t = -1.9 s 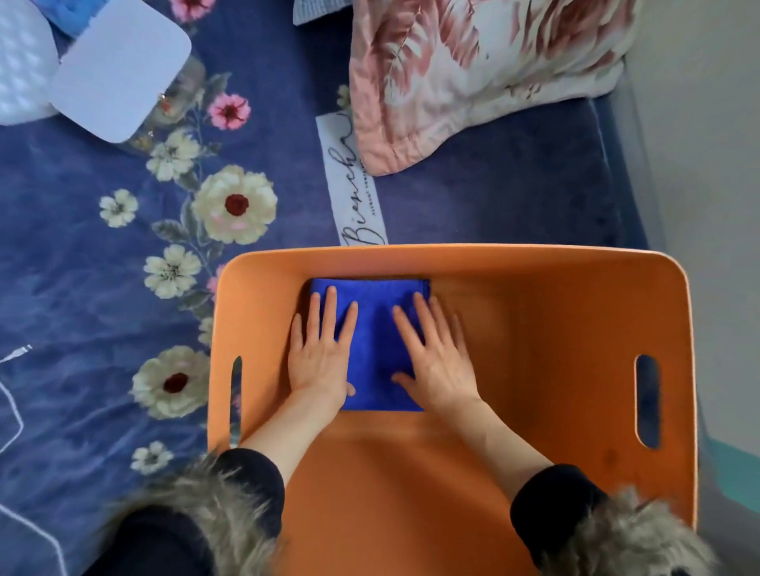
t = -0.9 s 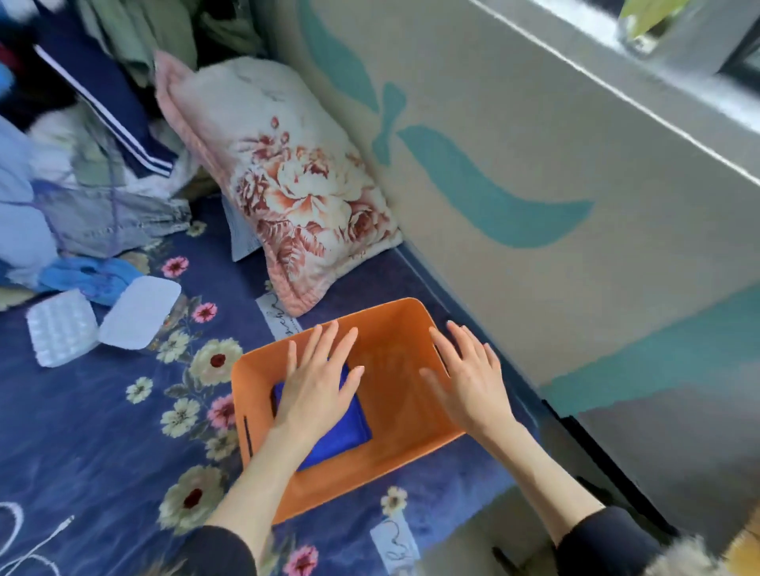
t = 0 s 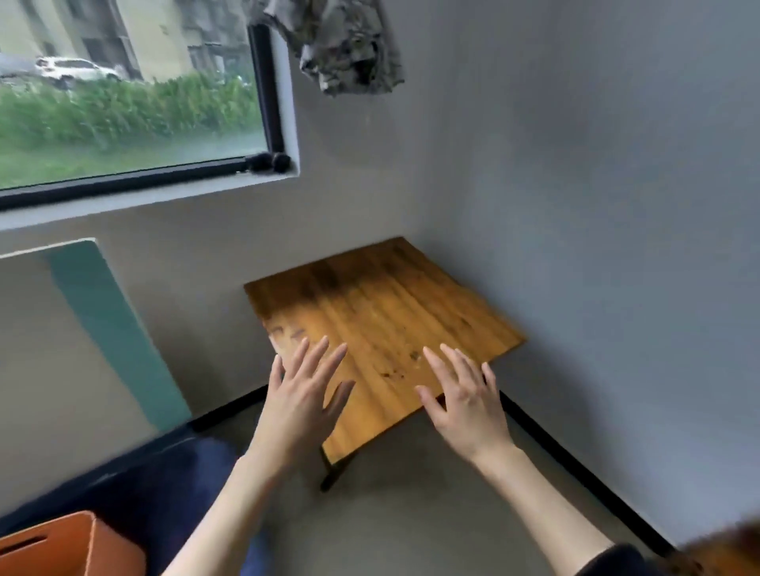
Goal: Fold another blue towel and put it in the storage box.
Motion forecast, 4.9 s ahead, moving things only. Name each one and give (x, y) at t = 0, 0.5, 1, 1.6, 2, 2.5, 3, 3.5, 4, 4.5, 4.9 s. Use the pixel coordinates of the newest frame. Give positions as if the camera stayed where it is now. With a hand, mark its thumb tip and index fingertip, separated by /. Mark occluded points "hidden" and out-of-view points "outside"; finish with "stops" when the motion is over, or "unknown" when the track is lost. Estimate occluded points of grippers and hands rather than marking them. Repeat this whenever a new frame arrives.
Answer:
blue towel: hidden outside outside outside outside outside outside outside outside outside (582, 463)
left hand: (353, 379)/(345, 340) outside outside outside outside outside outside outside outside outside (514, 436)/(514, 429)
right hand: (419, 385)/(426, 346) outside outside outside outside outside outside outside outside outside (682, 325)/(712, 361)

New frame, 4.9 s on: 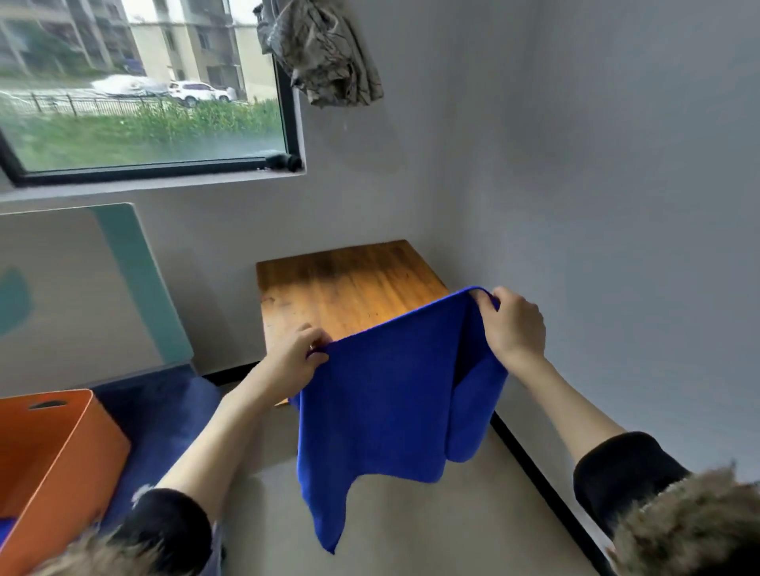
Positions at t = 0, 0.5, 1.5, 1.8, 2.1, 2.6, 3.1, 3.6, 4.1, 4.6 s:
blue towel: (392, 392) (345, 348) (345, 324) (343, 334) (344, 346) (336, 349) (342, 351) (343, 357) (346, 347) (358, 328)
left hand: (323, 350)/(328, 347) (257, 312)/(265, 313) (288, 273)/(289, 275) (284, 289)/(289, 288) (270, 322)/(259, 317) (252, 317)/(251, 319) (298, 325)/(295, 314) (354, 324)/(355, 312) (379, 315)/(386, 312) (411, 307)/(419, 310)
right hand: (479, 286)/(493, 316) (403, 270)/(421, 282) (383, 254)/(389, 257) (374, 272)/(377, 270) (347, 309)/(351, 303) (328, 328)/(335, 314) (341, 324)/(350, 311) (389, 315)/(393, 309) (418, 323)/(421, 326) (421, 318)/(423, 314)

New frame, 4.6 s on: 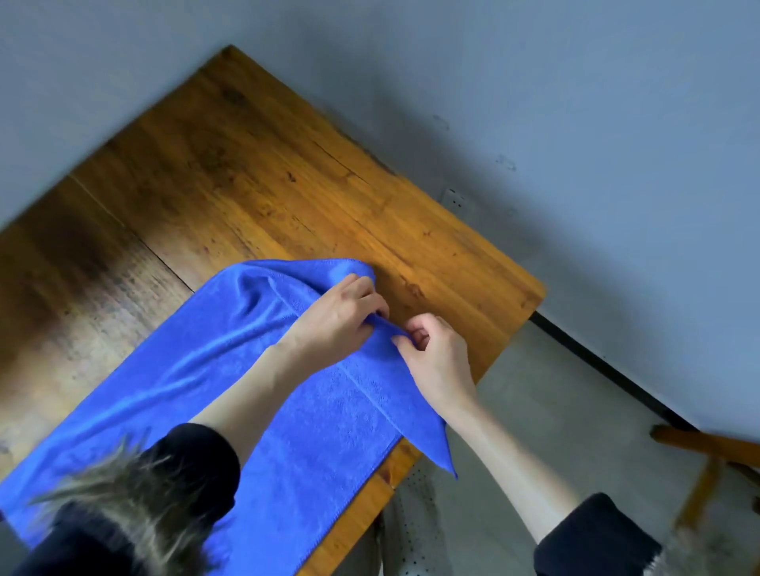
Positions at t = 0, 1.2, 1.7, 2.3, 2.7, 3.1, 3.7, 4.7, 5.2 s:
blue towel: (261, 428) (328, 326) (337, 332) (178, 528) (152, 555) (235, 466) (245, 457) outside outside
left hand: (359, 315)/(380, 310) (307, 150)/(305, 141) (262, 133)/(266, 127) (9, 329)/(19, 318) outside (62, 513)/(75, 505) (87, 483)/(80, 478) outside unknown
right hand: (396, 336)/(400, 333) (522, 162)/(540, 183) (548, 176)/(545, 185) (388, 465)/(385, 469) outside outside outside outside unknown

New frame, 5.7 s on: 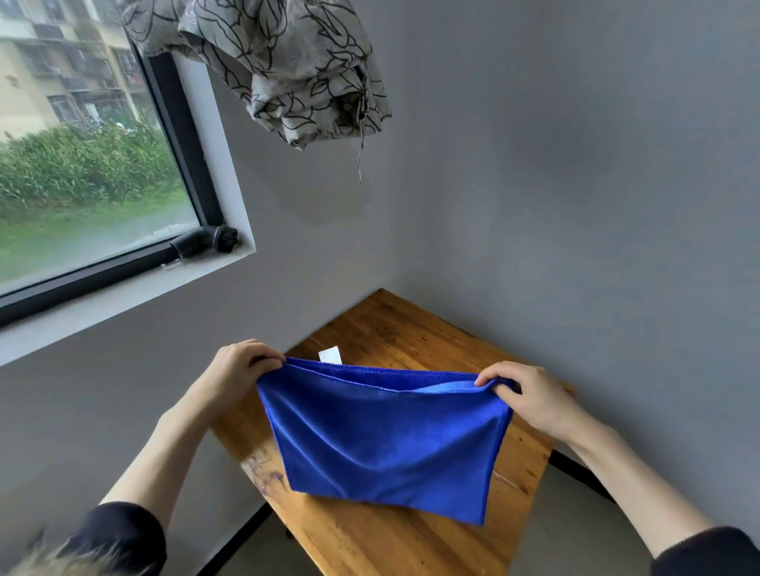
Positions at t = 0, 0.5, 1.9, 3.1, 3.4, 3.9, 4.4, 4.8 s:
blue towel: (386, 437) (376, 421) (399, 406) (397, 408) (408, 486) (411, 486) (407, 473) (407, 473)
left hand: (274, 360)/(282, 364) (275, 339)/(276, 345) (274, 336)/(287, 332) (304, 453)/(314, 456) (312, 567)/(320, 571) (322, 504)/(328, 507) (328, 444)/(331, 448) (329, 434)/(331, 439)
right hand: (495, 385)/(477, 388) (493, 370)/(492, 378) (512, 334)/(503, 323) (493, 425)/(488, 423) (522, 532)/(516, 533) (508, 484)/(502, 481) (479, 430)/(476, 428) (472, 423)/(469, 420)

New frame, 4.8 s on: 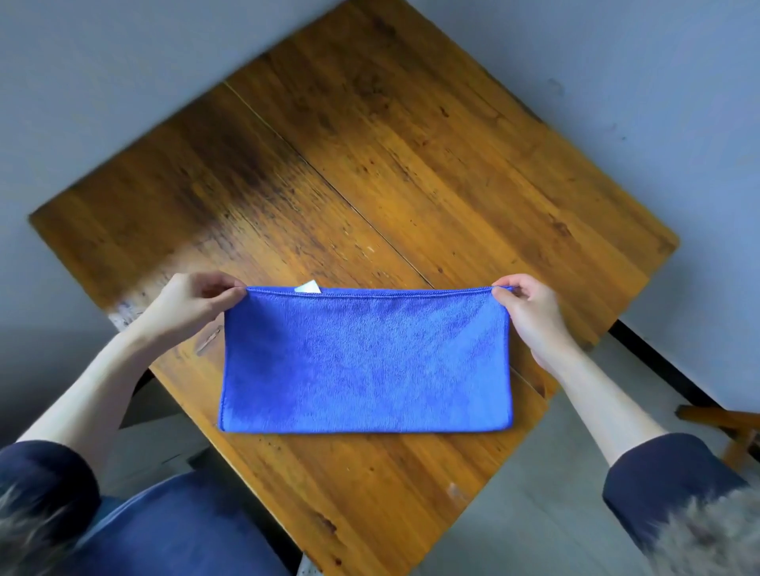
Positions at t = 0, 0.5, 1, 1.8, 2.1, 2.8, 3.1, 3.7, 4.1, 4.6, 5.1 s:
blue towel: (368, 360) (366, 355) (367, 354) (372, 355) (371, 354) (372, 357) (341, 335) (342, 342) (401, 328) (403, 328) (408, 329)
left hand: (242, 288)/(246, 296) (240, 289)/(236, 274) (330, 369)/(327, 331) (288, 345)/(283, 308) (248, 401)/(219, 375) (251, 403)/(232, 417) (214, 363)/(192, 352) (286, 334)/(299, 308) (444, 376)/(441, 344) (372, 410)/(397, 358) (389, 397)/(411, 358)
right hand: (493, 289)/(489, 287) (488, 289)/(493, 277) (421, 373)/(429, 336) (428, 346)/(439, 308) (365, 419)/(371, 375) (365, 419)/(373, 376) (329, 392)/(339, 348) (426, 379)/(420, 356) (480, 377)/(459, 374) (454, 342)/(458, 350) (466, 343)/(465, 344)

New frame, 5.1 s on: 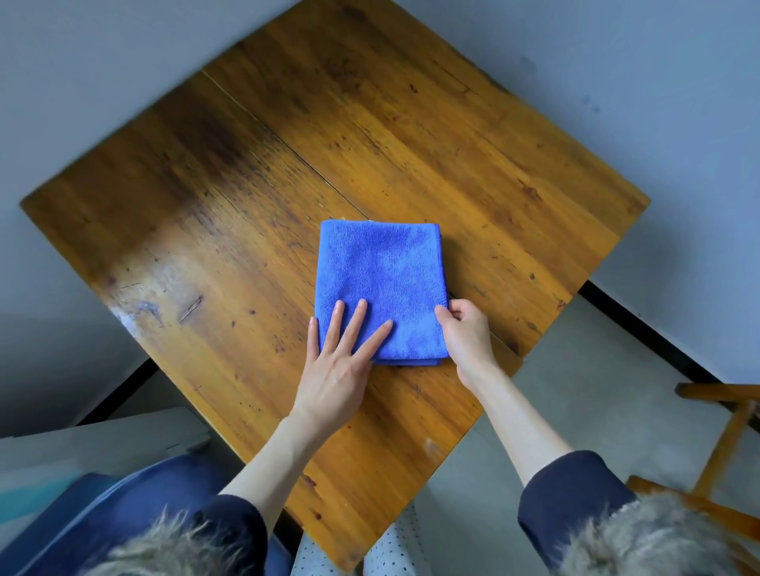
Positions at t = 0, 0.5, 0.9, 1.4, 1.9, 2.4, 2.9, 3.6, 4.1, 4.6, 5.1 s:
blue towel: (381, 292) (381, 293) (383, 293) (382, 294) (382, 296) (355, 370) (10, 497) outside outside outside outside
left hand: (364, 359)/(384, 319) (371, 342)/(380, 309) (375, 281)/(369, 246) (356, 340)/(357, 307) (335, 291)/(321, 280) (305, 377)/(294, 361) outside outside outside outside outside
right hand: (438, 303)/(437, 305) (430, 313)/(445, 278) (401, 278)/(410, 246) (409, 336)/(414, 302) (427, 285)/(447, 285) (384, 347)/(391, 343) (84, 440)/(52, 415) outside outside outside outside

